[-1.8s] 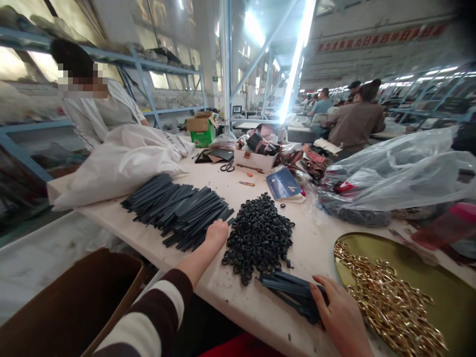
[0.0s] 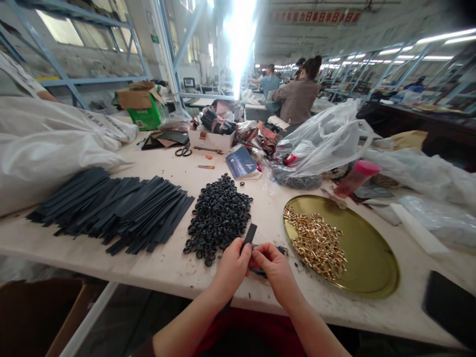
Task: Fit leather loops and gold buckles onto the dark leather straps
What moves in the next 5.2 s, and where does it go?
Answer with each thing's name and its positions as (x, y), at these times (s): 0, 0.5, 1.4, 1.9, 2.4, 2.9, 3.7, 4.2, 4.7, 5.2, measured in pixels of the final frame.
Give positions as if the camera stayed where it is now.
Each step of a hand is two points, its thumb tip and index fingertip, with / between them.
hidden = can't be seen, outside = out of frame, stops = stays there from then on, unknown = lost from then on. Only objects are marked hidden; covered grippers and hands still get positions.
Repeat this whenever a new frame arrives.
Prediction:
dark leather strap: (246, 243) (254, 270) (254, 244) (254, 260) (250, 266) (249, 263) (236, 244) (241, 240) (242, 260) (240, 262)
gold buckle: hidden hidden (290, 215) (266, 255) (246, 266) (243, 263) hidden hidden hidden hidden
small black leather loop: (253, 249) (260, 269) hidden hidden hidden hidden hidden hidden hidden hidden
small black leather loop: hidden hidden hidden hidden hidden hidden (250, 212) (250, 234) (248, 258) (246, 258)
left hand: (249, 245)/(251, 254) (253, 278)/(251, 289) (252, 245)/(252, 257) (257, 263)/(261, 274) (250, 274)/(250, 281) (249, 268)/(247, 279) (238, 245)/(241, 249) (242, 240)/(245, 246) (243, 264)/(244, 274) (239, 267)/(243, 264)
right hand: (256, 250)/(258, 253) (260, 270)/(261, 262) (291, 216)/(288, 219) (266, 251)/(255, 247) (251, 267)/(250, 267) (252, 263)/(251, 269) (251, 215)/(249, 213) (250, 237)/(252, 236) (252, 254)/(253, 252) (247, 258)/(247, 248)

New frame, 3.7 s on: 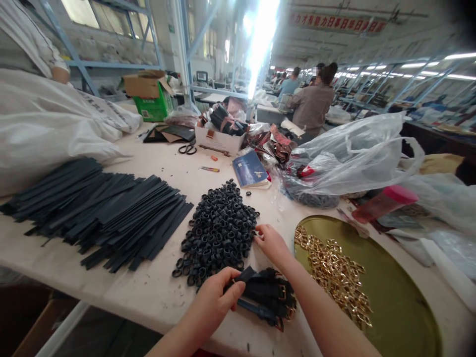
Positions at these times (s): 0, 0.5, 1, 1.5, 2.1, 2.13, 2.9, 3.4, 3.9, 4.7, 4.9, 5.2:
dark leather strap: (239, 281) (248, 278) (247, 313) (244, 315) (238, 310) (238, 311) outside (268, 353) (265, 335) (270, 314) (274, 300) (252, 280)
gold buckle: hidden hidden hidden hidden hidden hidden outside (290, 347) (290, 338) (289, 325) (297, 304) (275, 271)
small black leather loop: (257, 232) (260, 272) (256, 311) (253, 311) (255, 317) (256, 319) hidden hidden hidden hidden hidden hidden
left hand: (243, 284)/(245, 287) (249, 281)/(251, 286) (248, 321)/(248, 334) (243, 324)/(248, 316) (247, 313)/(243, 302) (248, 315)/(244, 307) outside outside outside/(276, 330) (267, 327)/(266, 354) (265, 301)/(261, 306) (176, 241)/(173, 238)
right hand: (258, 236)/(256, 232) (259, 277)/(261, 273) (263, 311)/(263, 301) (256, 315)/(255, 292) (256, 311)/(248, 312) (257, 315)/(250, 317) (281, 346)/(278, 340) (274, 348)/(274, 344) (274, 341)/(263, 319) (275, 319)/(264, 298) (281, 295)/(274, 287) (274, 279)/(273, 274)

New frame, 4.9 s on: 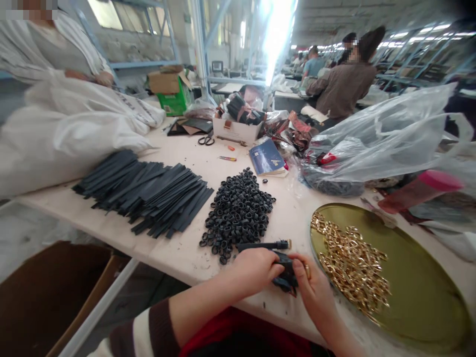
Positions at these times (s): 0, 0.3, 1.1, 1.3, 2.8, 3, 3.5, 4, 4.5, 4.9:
dark leather strap: (286, 266) (266, 253) hidden hidden hidden hidden hidden hidden hidden hidden
dark leather strap: hidden (194, 201) (235, 259) (235, 244) (232, 239) (230, 247) (236, 267) (275, 283) (269, 256) (277, 262)
gold buckle: (306, 270) (288, 246) hidden hidden hidden hidden hidden hidden hidden hidden
small black leather loop: hidden hidden hidden (270, 196) (273, 272) (277, 267) (276, 271) hidden hidden hidden
left hand: (277, 264)/(273, 270) (200, 216)/(197, 214) (241, 262)/(247, 261) (240, 246)/(247, 242) (241, 237)/(239, 230) (259, 253)/(257, 248) (271, 276)/(266, 266) (271, 295)/(268, 268) (268, 259)/(263, 270) (274, 265)/(273, 274)
right hand: (292, 263)/(285, 258) (287, 253)/(286, 250) (280, 214)/(275, 206) (276, 201)/(269, 194) (278, 272)/(275, 265) (281, 266)/(279, 260) (281, 269)/(278, 262) (272, 288)/(281, 259) (326, 228)/(323, 227) (317, 236)/(319, 238)

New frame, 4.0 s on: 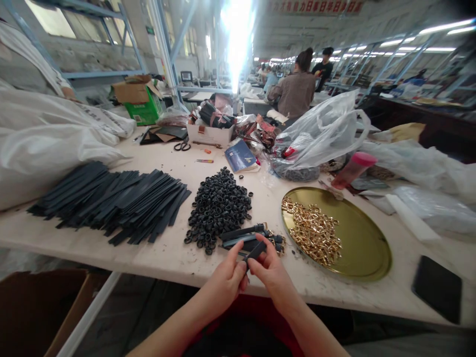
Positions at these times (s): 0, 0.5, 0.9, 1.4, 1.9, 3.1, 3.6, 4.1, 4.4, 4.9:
dark leather strap: (251, 255) (246, 237) (253, 240) (247, 237) (239, 261) (241, 241) (235, 229) (240, 243) (239, 252) (236, 257)
gold buckle: hidden hidden (286, 213) (262, 235) (247, 252) hidden hidden hidden hidden hidden
small black leather loop: hidden hidden hidden hidden hidden hidden (247, 219) (248, 240) (247, 250) (240, 256)
left hand: (247, 263)/(245, 246) (245, 238)/(242, 250) (251, 243)/(251, 251) (245, 241)/(246, 250) (236, 266)/(237, 280) (243, 243)/(242, 242) (236, 230)/(237, 236) (238, 245)/(239, 253) (236, 256)/(236, 263) (237, 261)/(237, 267)
right hand: (248, 258)/(256, 236) (292, 208)/(290, 208) (287, 217)/(289, 218) (265, 235)/(268, 239) (251, 250)/(252, 247) (250, 221)/(248, 231) (247, 222)/(249, 221) (252, 235)/(253, 239) (251, 247)/(247, 243) (242, 255)/(240, 251)

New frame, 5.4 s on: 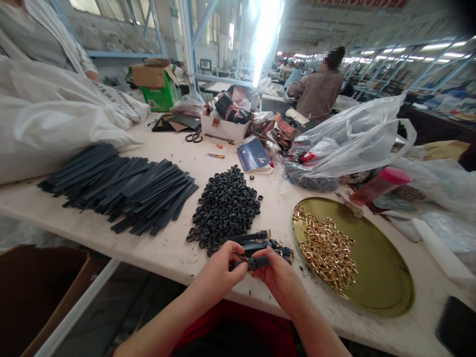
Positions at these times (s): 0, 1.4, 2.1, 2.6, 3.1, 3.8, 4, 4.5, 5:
dark leather strap: (254, 263) (261, 297) (270, 249) hidden hidden hidden hidden hidden hidden
dark leather strap: hidden hidden (182, 194) (211, 219) (229, 250) (249, 262) (249, 267) (250, 247) (259, 244)
gold buckle: (244, 260) (277, 297) hidden hidden hidden hidden hidden hidden hidden
small black leather loop: hidden hidden (259, 198) (259, 198) (259, 212) (263, 254) (256, 264) hidden hidden
left hand: (245, 265)/(244, 256) (259, 303)/(262, 299) (182, 202)/(180, 202) (214, 213)/(219, 213) (239, 237)/(245, 236) (247, 268)/(248, 278) (247, 273)/(249, 280) (250, 248)/(247, 261) (255, 245)/(251, 259)
right hand: (265, 251)/(252, 259) (266, 292)/(263, 295) (270, 246)/(270, 241) (266, 200)/(260, 194) (262, 210)/(258, 207) (267, 253)/(261, 247) (261, 263)/(256, 256) (289, 228)/(285, 228) (302, 222)/(299, 225)

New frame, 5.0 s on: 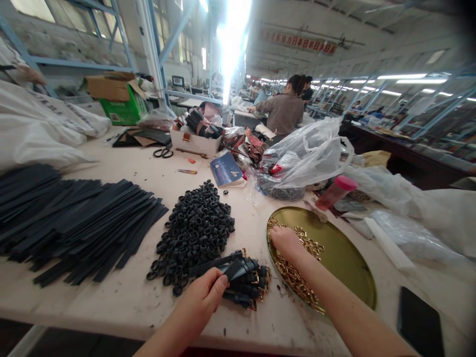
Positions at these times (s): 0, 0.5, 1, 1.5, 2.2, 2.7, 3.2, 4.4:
dark leather strap: (230, 275) (220, 303) (214, 320) (222, 321) (223, 299) (211, 264) (226, 259) (228, 285)
gold buckle: (272, 232) (238, 301) (233, 306) (214, 329) (218, 298) hidden hidden (220, 282)
small black leather loop: hidden hidden hidden hidden hidden (233, 227) (235, 247) (229, 285)
left hand: (225, 277)/(222, 294) (239, 301)/(230, 312) (211, 332)/(216, 346) (219, 337)/(218, 349) (224, 307)/(216, 304) (212, 265)/(213, 274) (226, 261)/(228, 264) (223, 286)/(220, 279)
right hand: (276, 236)/(274, 240) (243, 309)/(236, 308) (235, 309)/(236, 294) (224, 322)/(223, 334) (228, 288)/(227, 300) (233, 233)/(233, 233) (237, 247)/(238, 249) (236, 274)/(230, 279)

